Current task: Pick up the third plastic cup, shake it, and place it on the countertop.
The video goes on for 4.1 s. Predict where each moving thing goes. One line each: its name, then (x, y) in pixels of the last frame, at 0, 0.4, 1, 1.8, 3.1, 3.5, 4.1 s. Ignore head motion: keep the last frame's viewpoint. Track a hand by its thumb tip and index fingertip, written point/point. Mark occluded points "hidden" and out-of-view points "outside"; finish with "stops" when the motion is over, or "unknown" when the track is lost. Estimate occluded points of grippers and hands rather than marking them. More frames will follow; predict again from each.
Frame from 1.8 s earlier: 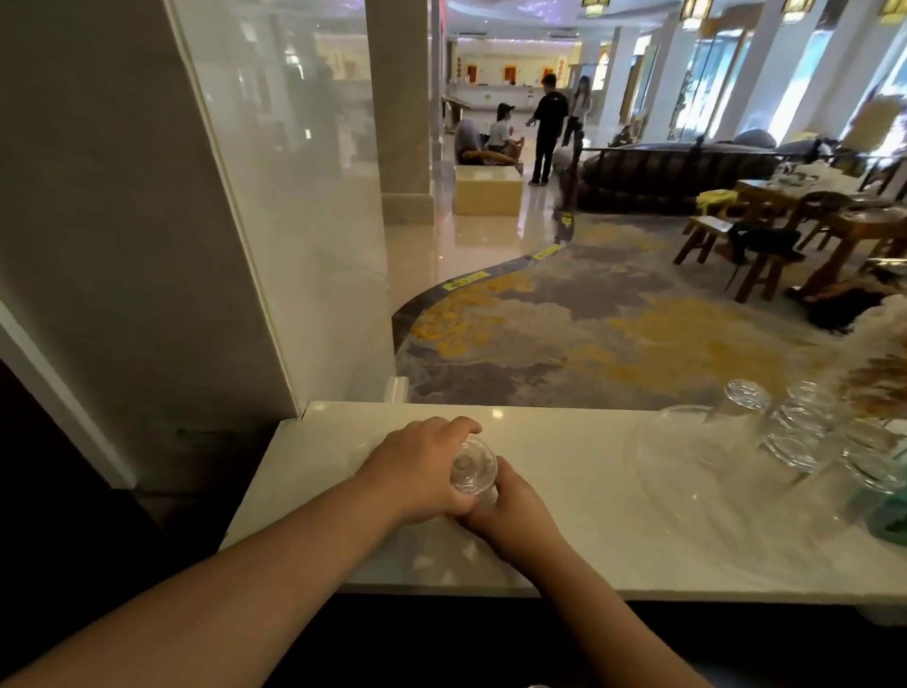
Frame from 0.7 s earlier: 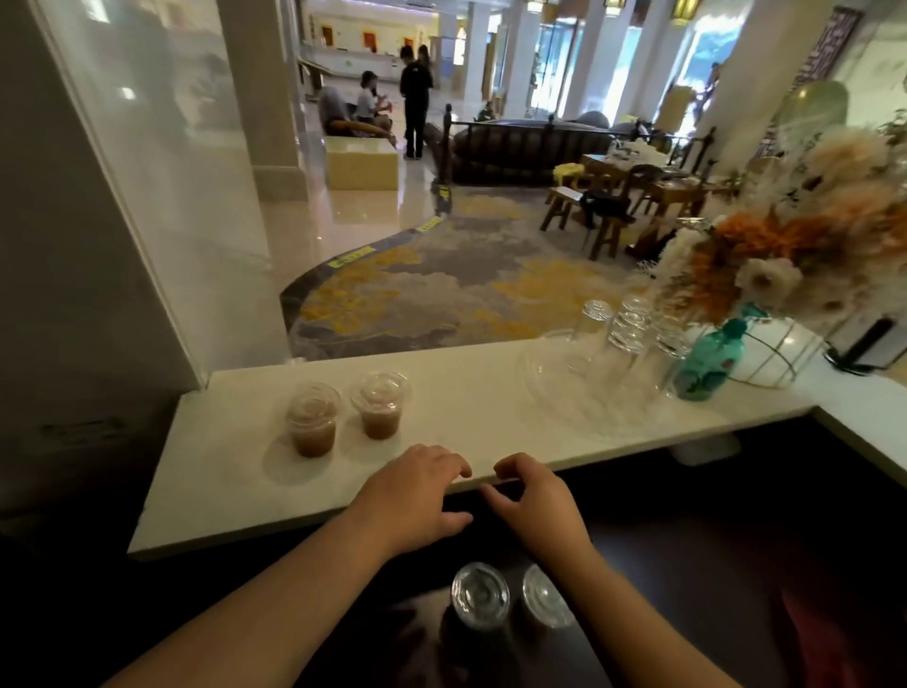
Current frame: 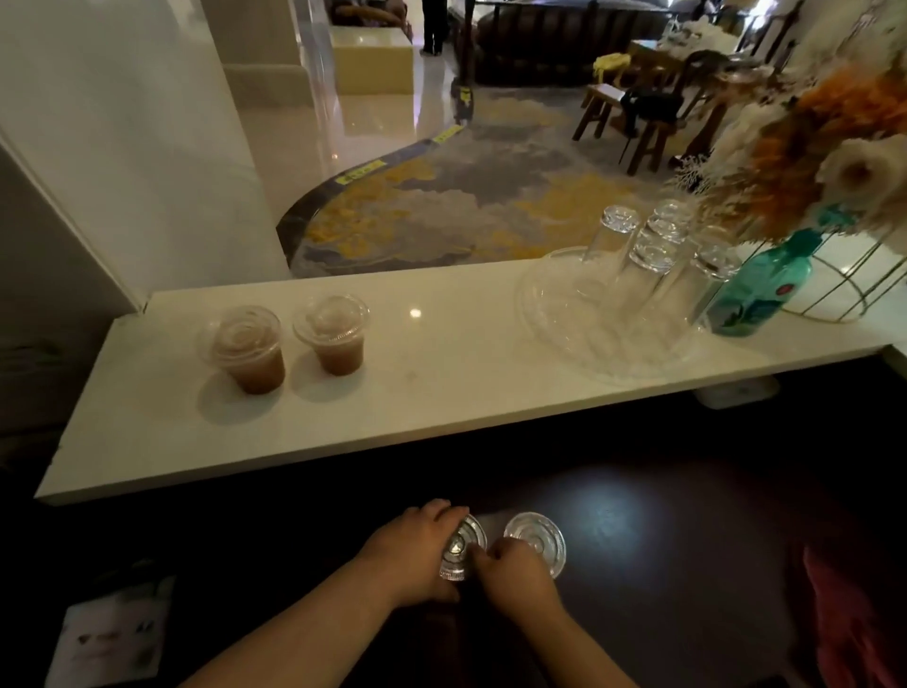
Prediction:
lidded plastic cup of dark green drink: (459, 548) (441, 561) (373, 595) (368, 598) (379, 591) stops
left hand: (455, 594)/(466, 500) (451, 605)/(434, 522) (346, 582)/(334, 597) (342, 598)/(327, 623) (349, 601)/(350, 614) (352, 564)/(330, 589) (356, 609)/(345, 620)
right hand: (473, 548)/(482, 576) (460, 559)/(469, 574) (376, 579)/(400, 595) (374, 569)/(392, 595) (376, 563)/(391, 571) (384, 587)/(396, 609) (382, 561)/(394, 582)

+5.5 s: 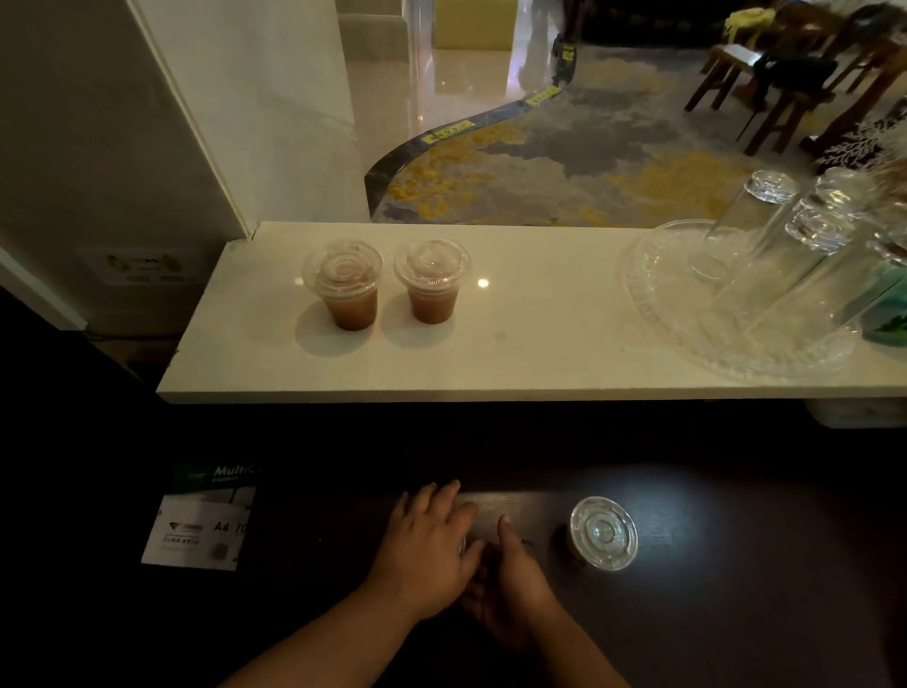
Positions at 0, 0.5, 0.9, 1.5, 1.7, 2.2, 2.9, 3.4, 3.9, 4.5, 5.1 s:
lidded plastic cup of dark green drink: (458, 550) (452, 548) (448, 547) (456, 410) (443, 354) (435, 301) (427, 309) (437, 301) (425, 313) (432, 310) (453, 306)
left hand: (482, 540)/(470, 498) (480, 537)/(468, 503) (460, 587)/(450, 506) (488, 459)/(464, 347) (472, 345)/(435, 285) (393, 223)/(411, 269) (370, 214)/(411, 279) (406, 318)/(403, 226) (375, 228)/(401, 273) (379, 222)/(407, 263) (413, 326)/(418, 230)
right hand: (504, 522)/(454, 545) (502, 519)/(453, 542) (499, 518)/(444, 545) (482, 413)/(447, 418) (489, 344)/(449, 356) (486, 292)/(479, 249) (470, 308)/(458, 255) (484, 275)/(461, 265) (466, 316)/(458, 255) (470, 304)/(461, 258) (495, 284)/(471, 271)

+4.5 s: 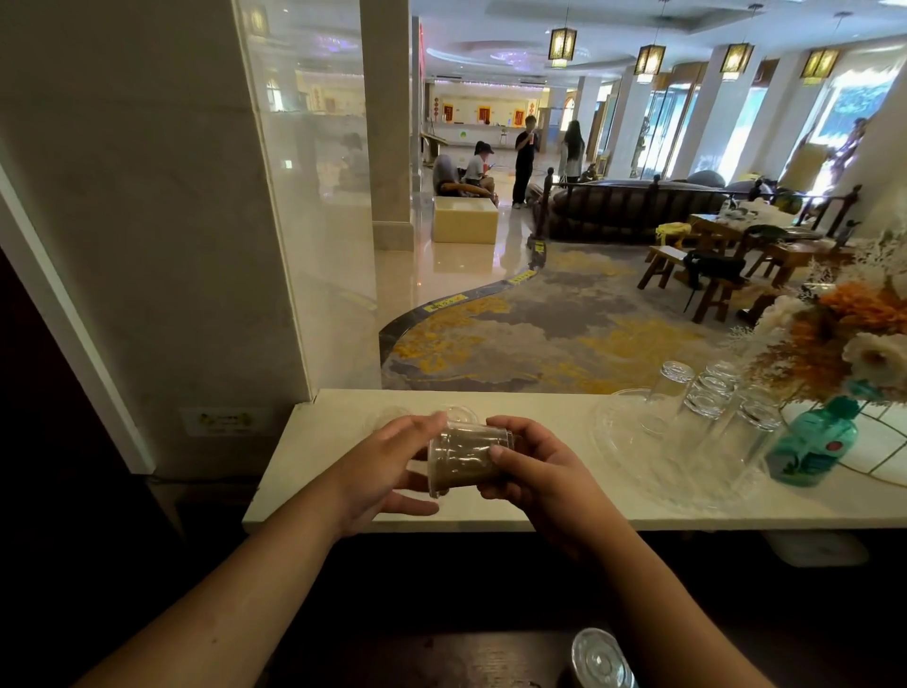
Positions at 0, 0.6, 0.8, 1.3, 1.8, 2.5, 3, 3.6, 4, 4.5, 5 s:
lidded plastic cup of dark green drink: (468, 457) (479, 454) (478, 457) (475, 461) (480, 451) (474, 459) (475, 461) (477, 462) (489, 455) (541, 443) (520, 431)
left hand: (442, 410)/(451, 429) (462, 465)/(459, 412) (461, 444)/(458, 415) (450, 417)/(460, 443) (459, 452)/(454, 407) (433, 455)/(492, 473) (433, 460)/(493, 474) (437, 459)/(497, 476) (453, 441)/(504, 459) (565, 407)/(534, 392) (534, 446)/(532, 400)
right hand: (490, 453)/(483, 428) (502, 442)/(487, 434) (500, 446)/(487, 435) (496, 465)/(488, 432) (505, 442)/(495, 427) (468, 432)/(493, 382) (467, 434)/(492, 385) (470, 433)/(494, 387) (502, 427)/(516, 392) (544, 475)/(545, 429) (508, 452)/(519, 431)

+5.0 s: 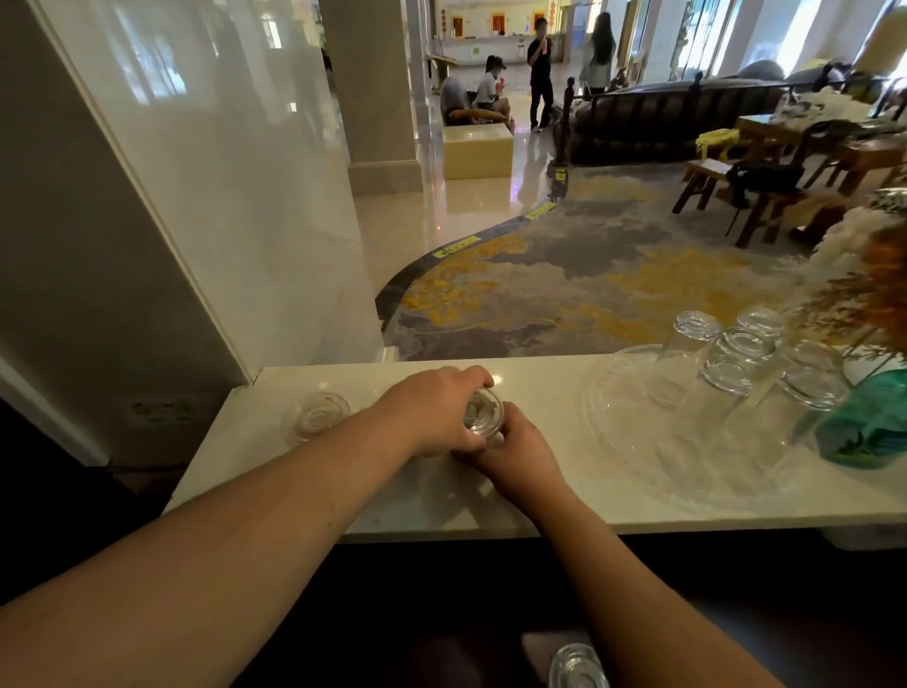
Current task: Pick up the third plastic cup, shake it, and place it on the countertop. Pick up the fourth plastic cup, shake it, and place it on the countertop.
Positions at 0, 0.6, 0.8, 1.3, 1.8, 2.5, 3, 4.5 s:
lidded plastic cup of amber drink: (577, 670) (577, 670) (577, 670) outside (435, 680) (401, 685) stops
left hand: (490, 442)/(492, 379) (544, 481)/(544, 439) (603, 551)/(598, 511) outside/(572, 647) outside/(415, 653) (382, 653)/(374, 673) (386, 662)/(369, 671) (385, 672)/(369, 680)
right hand: (462, 447)/(479, 416) (519, 482)/(529, 439) (579, 550)/(592, 505) outside (451, 668)/outside (415, 666)/outside (415, 650)/(435, 683) (422, 645)/(431, 681)

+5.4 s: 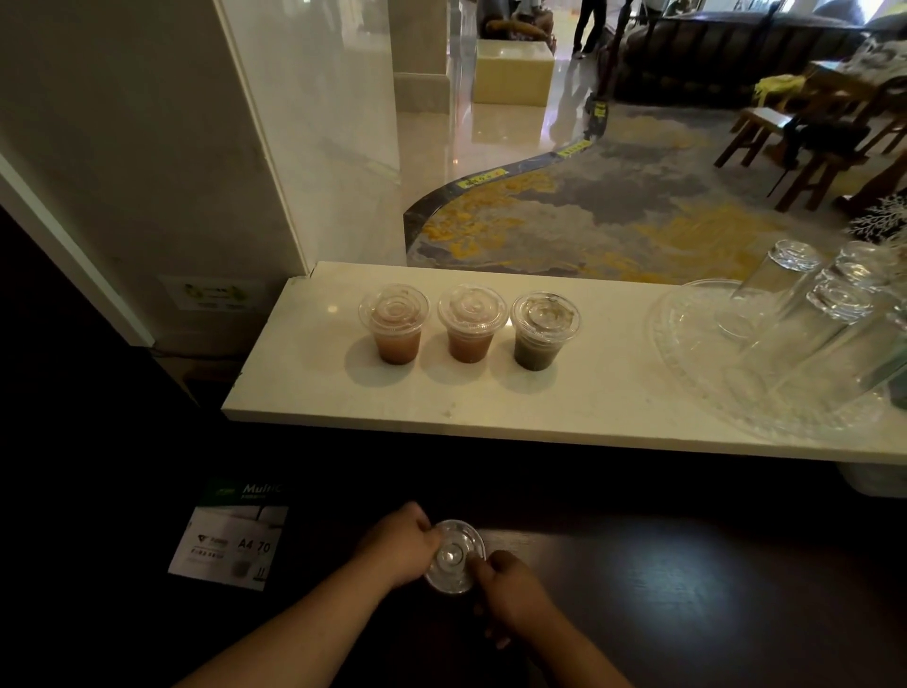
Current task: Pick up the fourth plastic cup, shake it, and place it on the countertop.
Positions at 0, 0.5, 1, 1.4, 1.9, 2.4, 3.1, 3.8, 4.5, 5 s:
lidded plastic cup of amber drink: (453, 556) (451, 560) (451, 560) (472, 560) (476, 566) (471, 565) (483, 488) (496, 393) (498, 405) (505, 401)
left hand: (441, 528)/(427, 535) (434, 559)/(426, 566) (437, 560)/(425, 553) (503, 566)/(491, 503) (496, 575)/(475, 549) (490, 595)/(481, 515) (503, 524)/(492, 431) (474, 344)/(473, 360) (473, 341)/(482, 369) (486, 424)/(481, 340)
right hand: (473, 551)/(477, 571) (464, 531)/(471, 547) (466, 531)/(470, 549) (506, 540)/(473, 564) (519, 540)/(467, 563) (516, 540)/(461, 567) (502, 477)/(461, 486) (522, 380)/(516, 345) (524, 396)/(513, 363) (535, 383)/(516, 366)

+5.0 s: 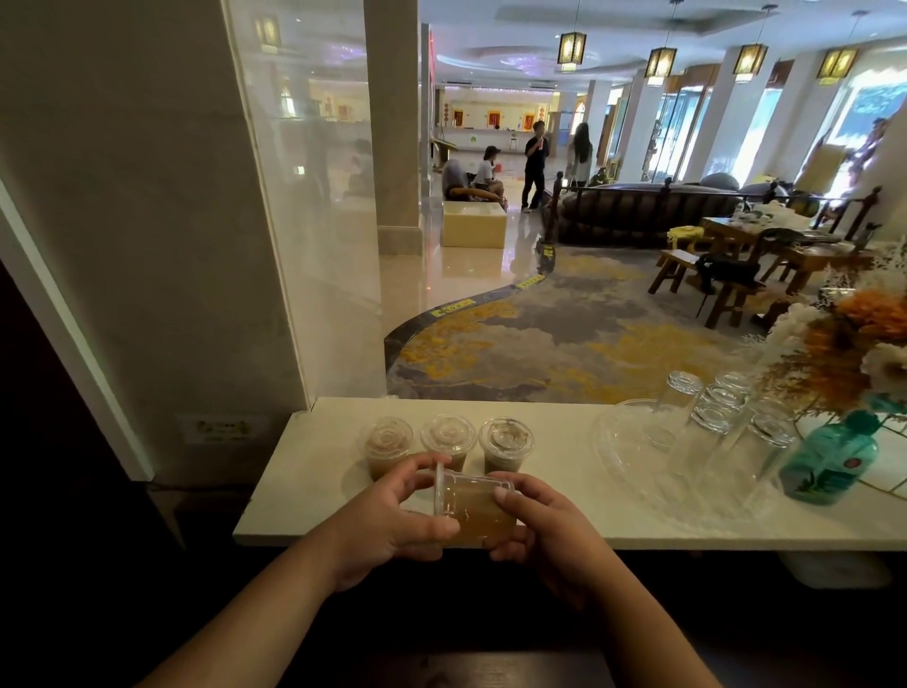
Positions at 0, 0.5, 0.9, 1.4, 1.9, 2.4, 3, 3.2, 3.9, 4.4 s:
lidded plastic cup of amber drink: (473, 508) (467, 517) (476, 517) (470, 518) (481, 513) (470, 516) (478, 503) (477, 491) (459, 486) (463, 490)
left hand: (460, 526)/(454, 462) (443, 461)/(462, 501) (457, 536)/(457, 472) (444, 466)/(459, 502) (466, 542)/(466, 466) (448, 457)/(465, 499) (463, 530)/(468, 458) (455, 475)/(458, 460) (433, 465)/(498, 509) (438, 475)/(502, 518)
right hand: (493, 492)/(481, 480) (490, 514)/(483, 482) (494, 499)/(484, 489) (488, 517)/(484, 483) (500, 499)/(485, 490) (487, 518)/(483, 482) (497, 490)/(485, 488) (496, 476)/(494, 466) (446, 471)/(470, 405) (446, 478)/(470, 409)

